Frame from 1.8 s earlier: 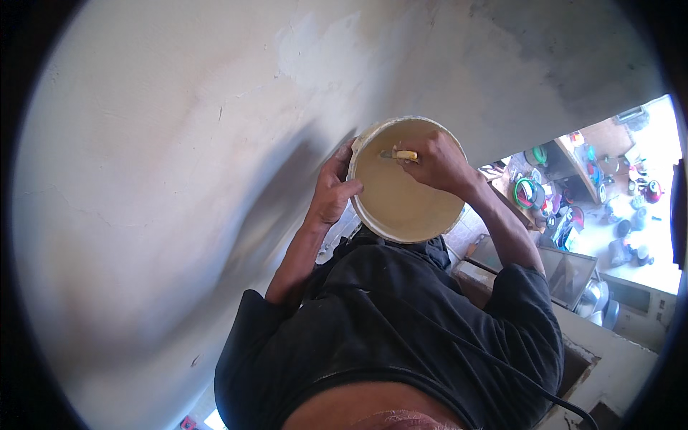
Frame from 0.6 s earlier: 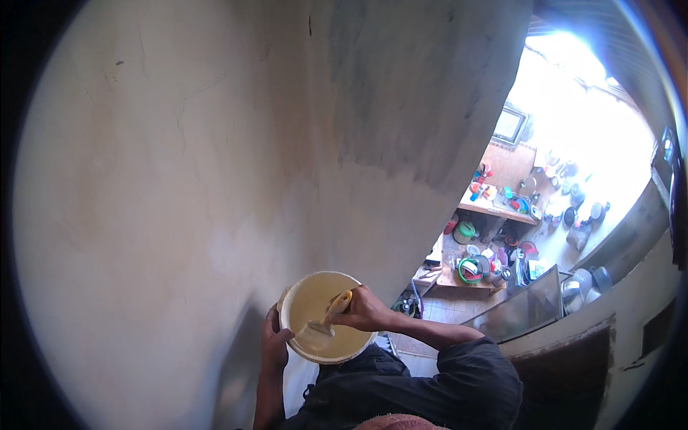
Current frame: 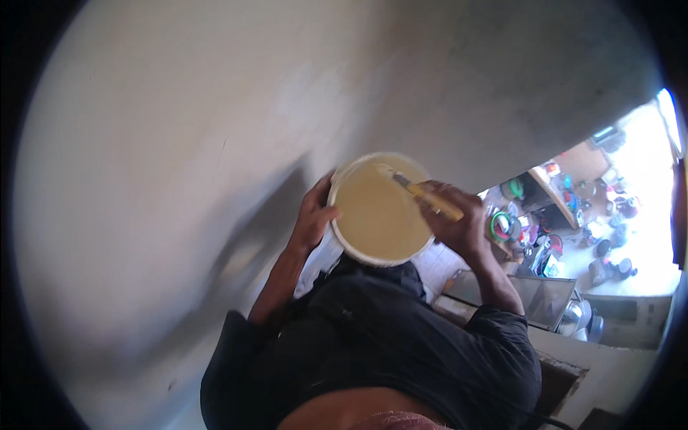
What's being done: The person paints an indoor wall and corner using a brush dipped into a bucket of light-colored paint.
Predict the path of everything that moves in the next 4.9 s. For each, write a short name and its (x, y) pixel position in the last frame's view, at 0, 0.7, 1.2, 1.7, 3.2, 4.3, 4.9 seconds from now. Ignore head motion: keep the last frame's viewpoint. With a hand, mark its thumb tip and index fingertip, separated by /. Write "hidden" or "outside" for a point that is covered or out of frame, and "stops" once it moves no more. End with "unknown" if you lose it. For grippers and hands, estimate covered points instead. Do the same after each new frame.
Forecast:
white paint bucket: (383, 210) (377, 206) (376, 205) (377, 206) (371, 205) (374, 206) (368, 204)
yellow-handled paintbrush: (416, 190) (399, 178) (401, 212) (418, 178) hidden hidden hidden
left hand: (338, 215)/(341, 172) (334, 213)/(339, 171) (331, 212)/(334, 169) (331, 213)/(335, 171) (322, 211)/(329, 174) (326, 212)/(334, 173) (319, 211)/(327, 173)
right hand: (422, 202)/(425, 185) (405, 188)/(406, 175) (408, 220)/(409, 207) (416, 189)/(416, 175) unknown

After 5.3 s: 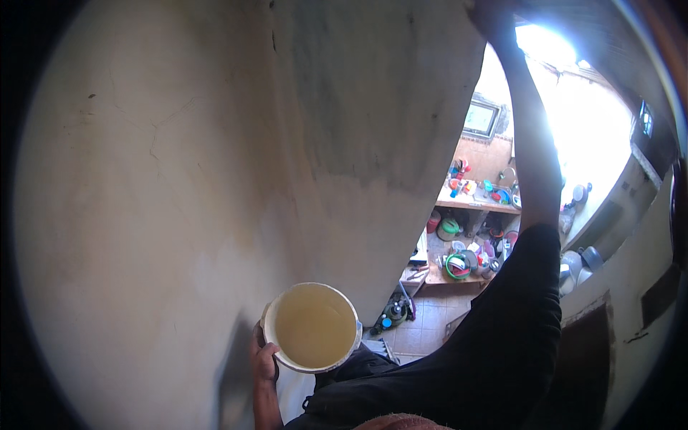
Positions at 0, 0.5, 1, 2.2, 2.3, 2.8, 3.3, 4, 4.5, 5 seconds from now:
yellow-handled paintbrush: (445, 67) (438, 106) (423, 147) (352, 266) (324, 308) (309, 321) (306, 308) (310, 331) (321, 302) (311, 316)
right hand: (465, 5)/outside (435, 108)/(434, 97) (424, 157)/(418, 144) (363, 267)/(355, 257) (334, 310)/(326, 298) (314, 322)/(307, 315) (318, 313)/(307, 303) (313, 332)/(308, 317) (330, 310)/(322, 296) (319, 319)/(317, 310)

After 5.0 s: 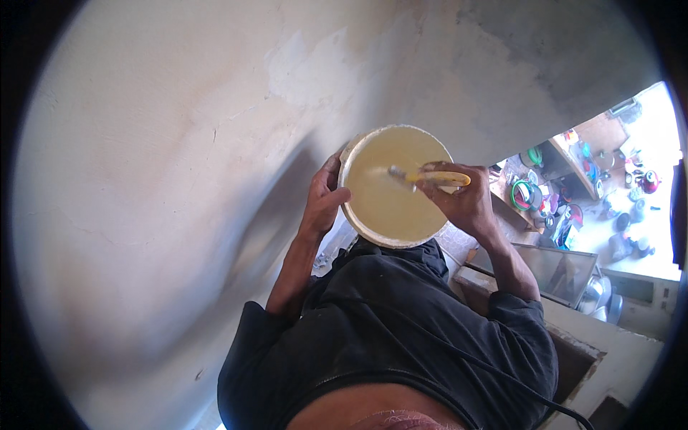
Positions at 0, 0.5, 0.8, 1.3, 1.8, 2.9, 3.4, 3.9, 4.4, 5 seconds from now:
yellow-handled paintbrush: (415, 177) (434, 195) (417, 173) (561, 119) (634, 71) (577, 108) (635, 60) (557, 110) (443, 180) (405, 175)
right hand: (423, 187)/(426, 174) (443, 201)/(443, 186) (426, 184)/(428, 170) (558, 129)/(564, 120) (630, 69)/(635, 61) (572, 111)/(580, 99) unknown

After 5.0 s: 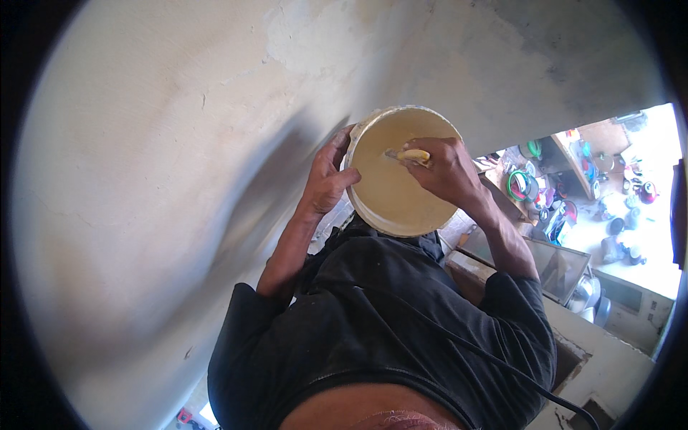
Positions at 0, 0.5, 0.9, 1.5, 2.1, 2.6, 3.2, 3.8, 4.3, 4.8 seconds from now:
yellow-handled paintbrush: (405, 156) (450, 149) (422, 168) (434, 179) (526, 101) hidden hidden hidden hidden (593, 59)
left hand: (358, 176)/(363, 128) (358, 174)/(362, 129) (358, 173)/(360, 126) (354, 173)/(357, 125) (349, 173)/(355, 127) (344, 172)/(350, 128) stops
right hand: (412, 160)/(407, 148) (453, 162)/(457, 148) (436, 170)/(436, 160) (444, 184)/(445, 169) (528, 116)/(538, 105) unknown

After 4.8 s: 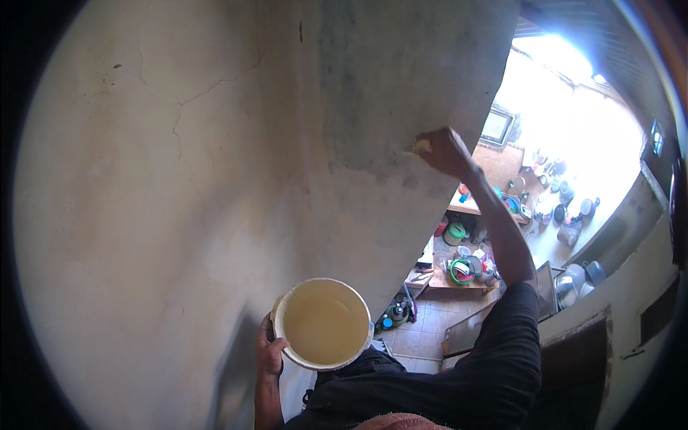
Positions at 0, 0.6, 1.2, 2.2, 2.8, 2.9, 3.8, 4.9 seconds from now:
yellow-handled paintbrush: (419, 147) (452, 29) (361, 269) (328, 298) (335, 334) (335, 320) (337, 333) (319, 300)
right hand: (420, 151)/(417, 142) (449, 20)/(448, 10) (371, 270)/(363, 260) (338, 303)/(331, 293) (339, 327)/(337, 318) (339, 316)/(336, 306) (340, 330)/(339, 322) (330, 311)/(324, 295)

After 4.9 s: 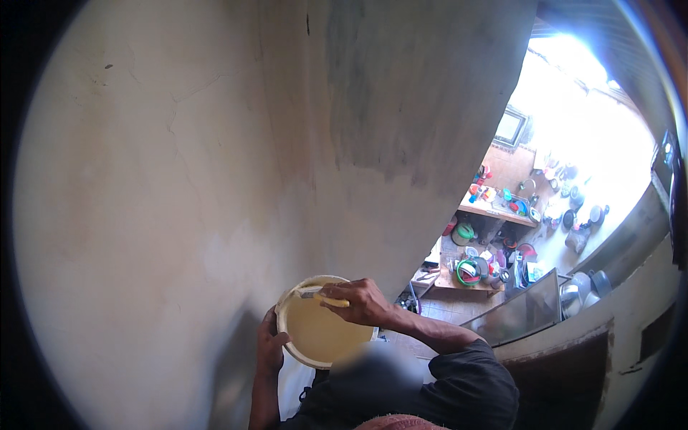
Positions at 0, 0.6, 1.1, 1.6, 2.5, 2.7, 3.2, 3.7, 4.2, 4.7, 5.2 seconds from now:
yellow-handled paintbrush: (319, 297) (341, 332) (359, 218) (414, 157) (406, 199) (425, 145) (411, 214) (439, 149) (407, 195) (413, 174) (442, 120)
right hand: (330, 308)/(325, 292) (346, 328)/(343, 319) (365, 225)/(368, 212) (420, 157)/(422, 147) (410, 207)/(406, 197) (426, 146)/(424, 139) (412, 222)/(410, 212) (439, 162)/(436, 151) (411, 202)/(408, 193) (413, 178)/(410, 165) (442, 117)/(441, 110)

